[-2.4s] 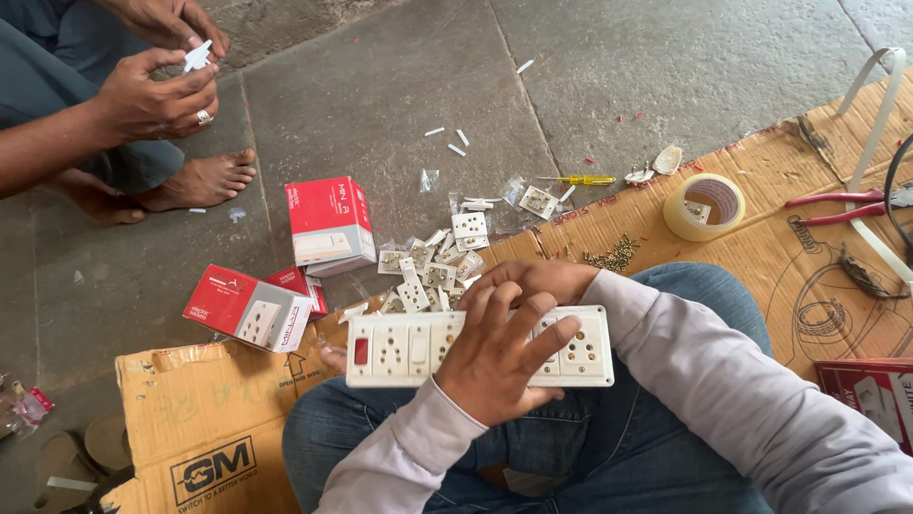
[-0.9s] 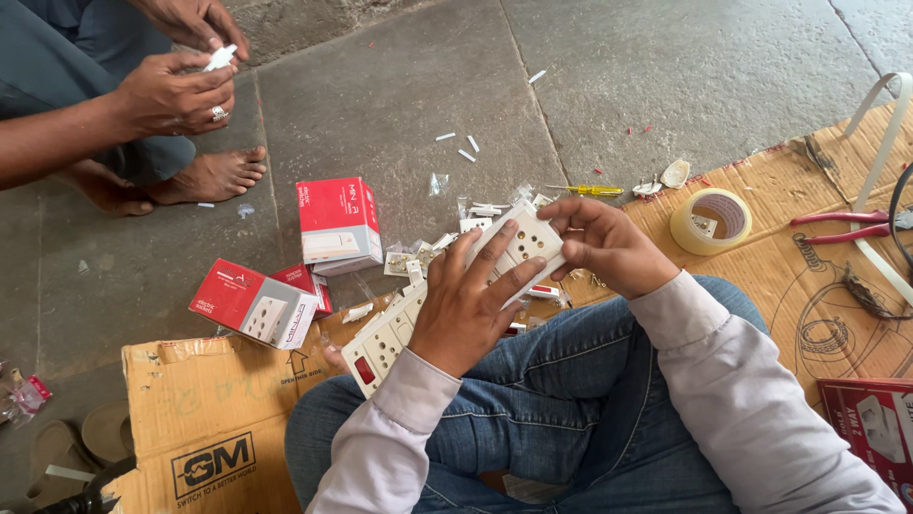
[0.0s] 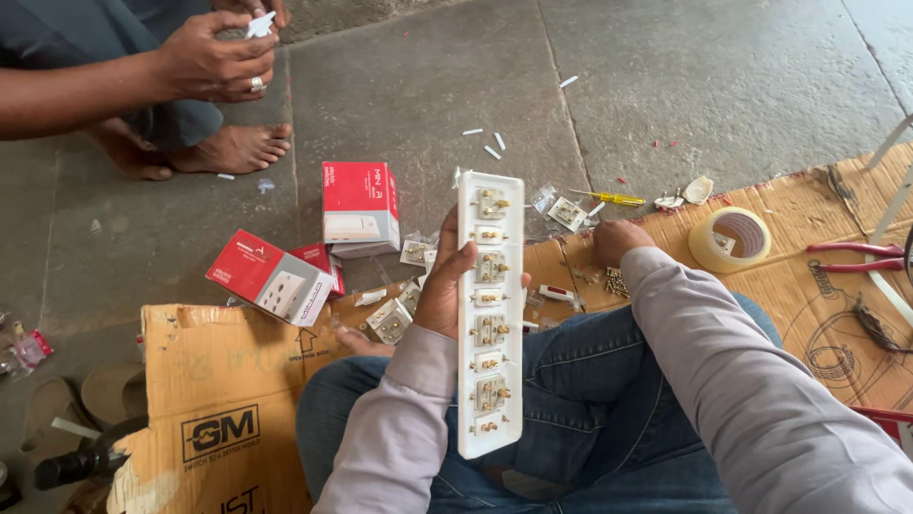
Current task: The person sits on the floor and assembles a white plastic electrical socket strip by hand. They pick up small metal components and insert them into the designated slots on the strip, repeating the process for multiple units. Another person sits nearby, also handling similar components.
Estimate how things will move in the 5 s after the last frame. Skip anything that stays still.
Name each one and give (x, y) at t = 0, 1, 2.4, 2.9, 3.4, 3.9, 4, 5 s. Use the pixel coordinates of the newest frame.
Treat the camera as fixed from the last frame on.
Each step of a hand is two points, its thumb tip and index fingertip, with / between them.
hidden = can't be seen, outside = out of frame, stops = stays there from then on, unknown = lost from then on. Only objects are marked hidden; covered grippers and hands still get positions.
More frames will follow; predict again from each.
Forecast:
white assembled socket strip: (491, 314) (496, 312) (499, 321) (501, 319) (497, 317) (461, 316) (463, 314) (472, 313)
left hand: (474, 251)/(469, 201) (498, 251)/(500, 208) (487, 258)/(509, 214) (484, 255)/(508, 207) (486, 256)/(507, 210) (460, 246)/(457, 199) (463, 244)/(459, 199) (471, 239)/(471, 201)
right hand: (598, 253)/(604, 247) (551, 223)/(553, 215) (557, 244)/(554, 232) (557, 253)/(557, 234) (552, 253)/(549, 234) (623, 250)/(627, 247) (624, 261)/(625, 250) (615, 255)/(626, 250)

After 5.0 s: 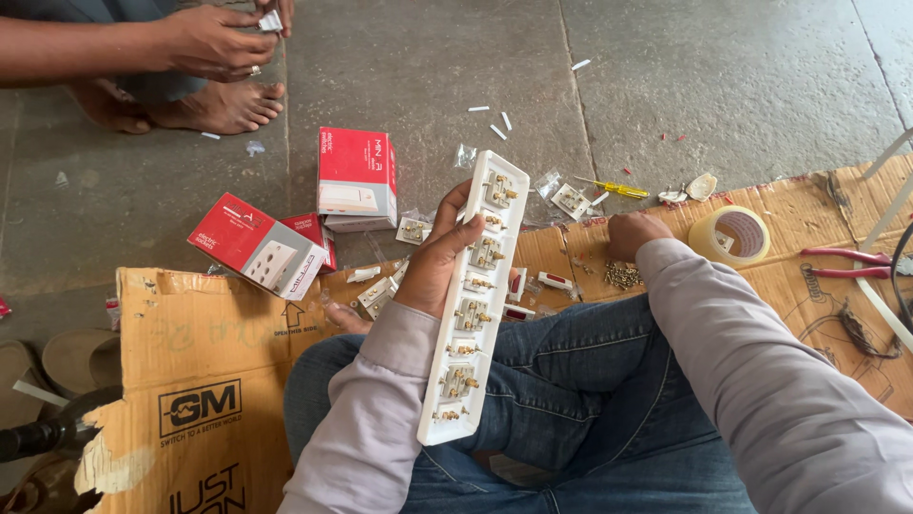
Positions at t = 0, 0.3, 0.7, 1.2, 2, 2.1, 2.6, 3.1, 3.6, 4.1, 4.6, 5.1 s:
white assembled socket strip: (475, 297) (479, 302) (491, 315) (492, 314) (495, 317) (494, 319) (494, 319) (495, 321) (493, 318) (484, 317) (474, 303) (505, 235)
left hand: (479, 221)/(479, 181) (488, 225)/(493, 190) (524, 247)/(525, 216) (529, 255)/(530, 225) (521, 248)/(525, 220) (522, 247)/(526, 221) (522, 248)/(522, 221) (526, 246)/(530, 219) (516, 248)/(519, 222) (509, 241)/(510, 214) (467, 212)/(463, 201) (487, 235)/(487, 227)
right hand: (609, 246)/(620, 242) (594, 205)/(599, 207) (551, 228)/(558, 211) (547, 227)/(556, 209) (564, 210)/(532, 220) (570, 204)/(540, 212) (547, 215)/(562, 212) (553, 227)/(531, 236) (566, 219)/(536, 219) (626, 177)/(620, 158) (543, 241)/(532, 245) (517, 267)/(504, 243)

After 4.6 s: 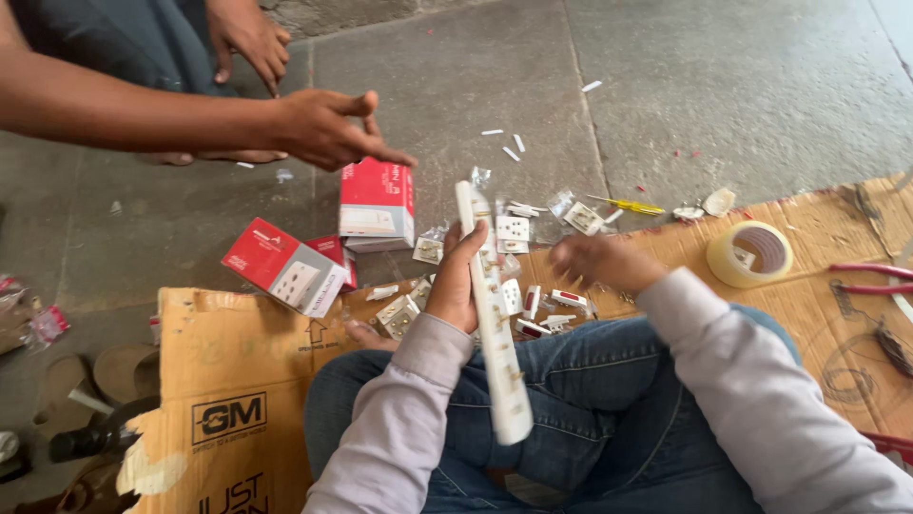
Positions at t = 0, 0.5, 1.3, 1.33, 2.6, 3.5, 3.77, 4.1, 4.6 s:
white assembled socket strip: (492, 311) (512, 250) (381, 158) (268, 62) stops
left hand: (484, 223)/(482, 212) (505, 245)/(506, 237) (358, 194)/(363, 180) (354, 196)/(361, 184) (502, 242)/(495, 237) stops
right hand: (562, 251)/(551, 254) (534, 276)/(522, 253) (576, 233)/(566, 223) (577, 232)/(569, 220) (567, 311)/(568, 294) (554, 326)/(555, 302) (551, 323)/(557, 306) (556, 326)/(557, 306) (559, 332)/(557, 308)

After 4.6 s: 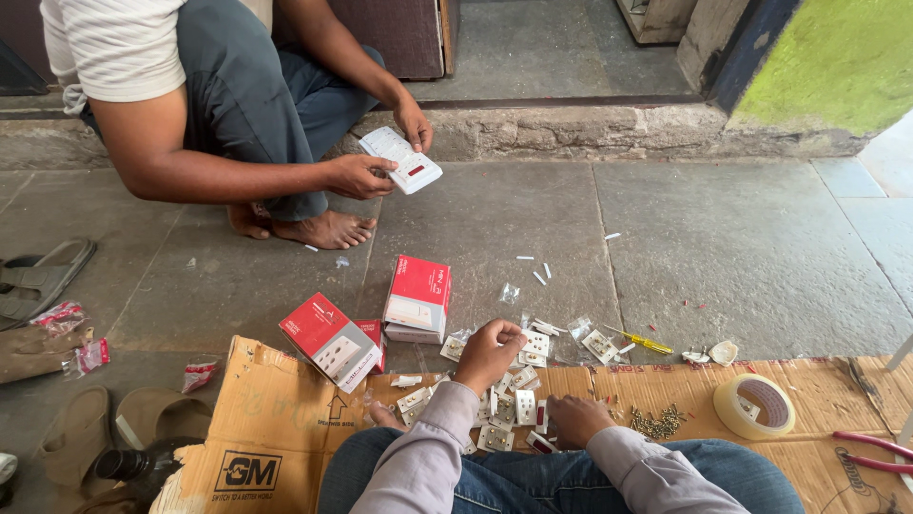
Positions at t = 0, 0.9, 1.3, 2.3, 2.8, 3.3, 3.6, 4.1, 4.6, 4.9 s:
white slotted plastic faceplate: hidden hidden hidden hidden hidden hidden hidden (543, 317) (558, 338) (553, 338)
left hand: (523, 338)/(517, 334) (523, 340)/(514, 336) (522, 336)/(515, 335) (477, 300)/(505, 314) (473, 299)/(502, 314) (475, 298)/(503, 316) (473, 299)/(500, 315) (478, 298)/(481, 305) (531, 320)/(512, 305) (535, 313)/(539, 306)
right hand: (561, 438)/(560, 413) (561, 437)/(561, 412) (555, 439)/(558, 411) (602, 341)/(598, 339) (582, 381)/(588, 372) (579, 385)/(586, 374) (580, 387)/(587, 374) (592, 318)/(569, 328) (577, 338)/(567, 323) (578, 333)/(562, 317)

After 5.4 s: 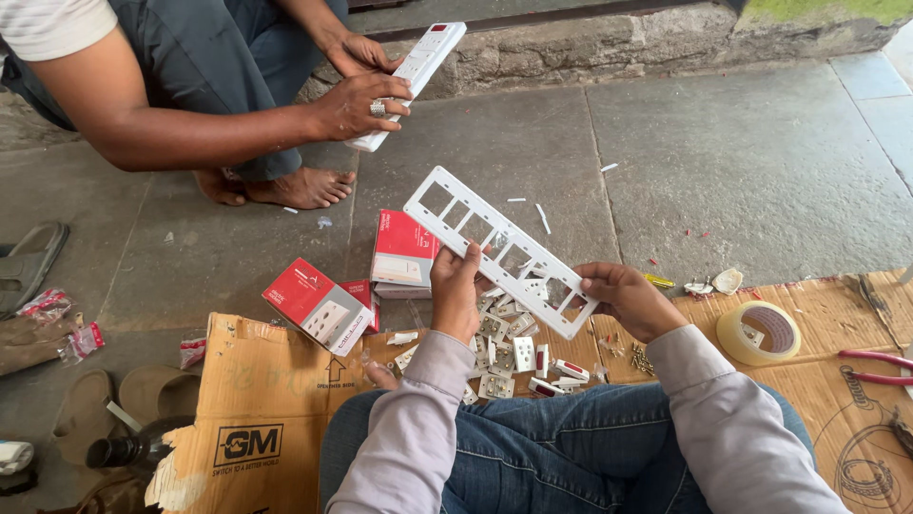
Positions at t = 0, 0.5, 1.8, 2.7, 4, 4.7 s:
white slotted plastic faceplate: (501, 251) (575, 264) (494, 342) (506, 371) (519, 403) (517, 397)
red and white indicator module: (572, 370) (572, 370) (569, 368) (575, 287) (554, 304) (546, 294)
left hand: (475, 244)/(477, 241) (521, 301)/(531, 285) (510, 283)/(507, 262) (541, 314)/(542, 299) (550, 289)/(550, 293) (535, 293)/(536, 286)
right hand: (587, 279)/(572, 276) (635, 241)/(630, 235) (557, 357)/(561, 341) (563, 299)/(570, 279) (579, 278)/(569, 288) (605, 269)/(598, 262)

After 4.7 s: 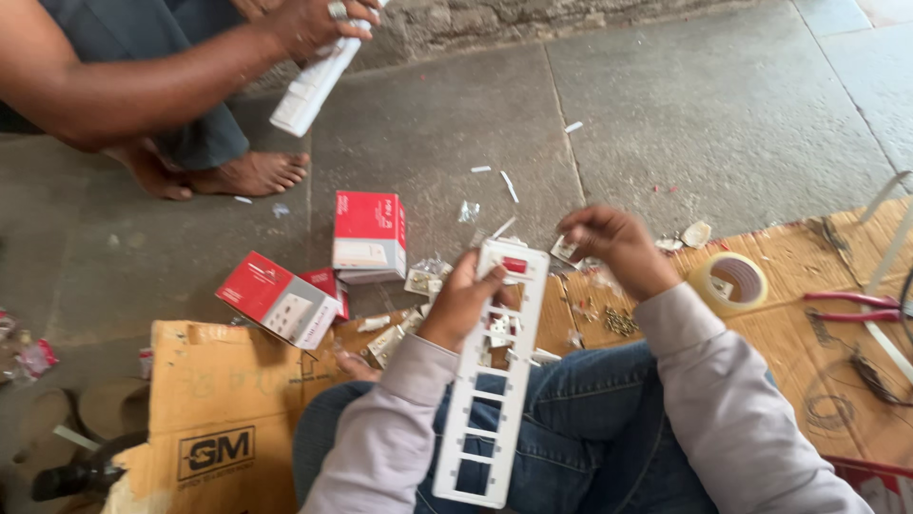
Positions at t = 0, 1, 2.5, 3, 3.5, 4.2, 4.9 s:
red and white indicator module: (514, 266) (502, 260) (519, 275) (531, 283) (530, 282) (515, 266) (537, 279)
yellow screwdriver: (612, 238) (612, 238) (612, 238) (606, 235) (418, 181) (336, 155) (336, 155)
left hand: (504, 265)/(504, 257) (491, 262)/(493, 260) (506, 272)/(512, 274) (520, 282)/(520, 280) (520, 281)/(520, 281) (502, 265)/(507, 263) (528, 280)/(524, 279)
right hand: (575, 234)/(567, 227) (573, 287)/(588, 284) (547, 269)/(547, 262) (612, 246)/(630, 230) (566, 189)/(556, 184) (594, 302)/(611, 292) (560, 253)/(555, 250)

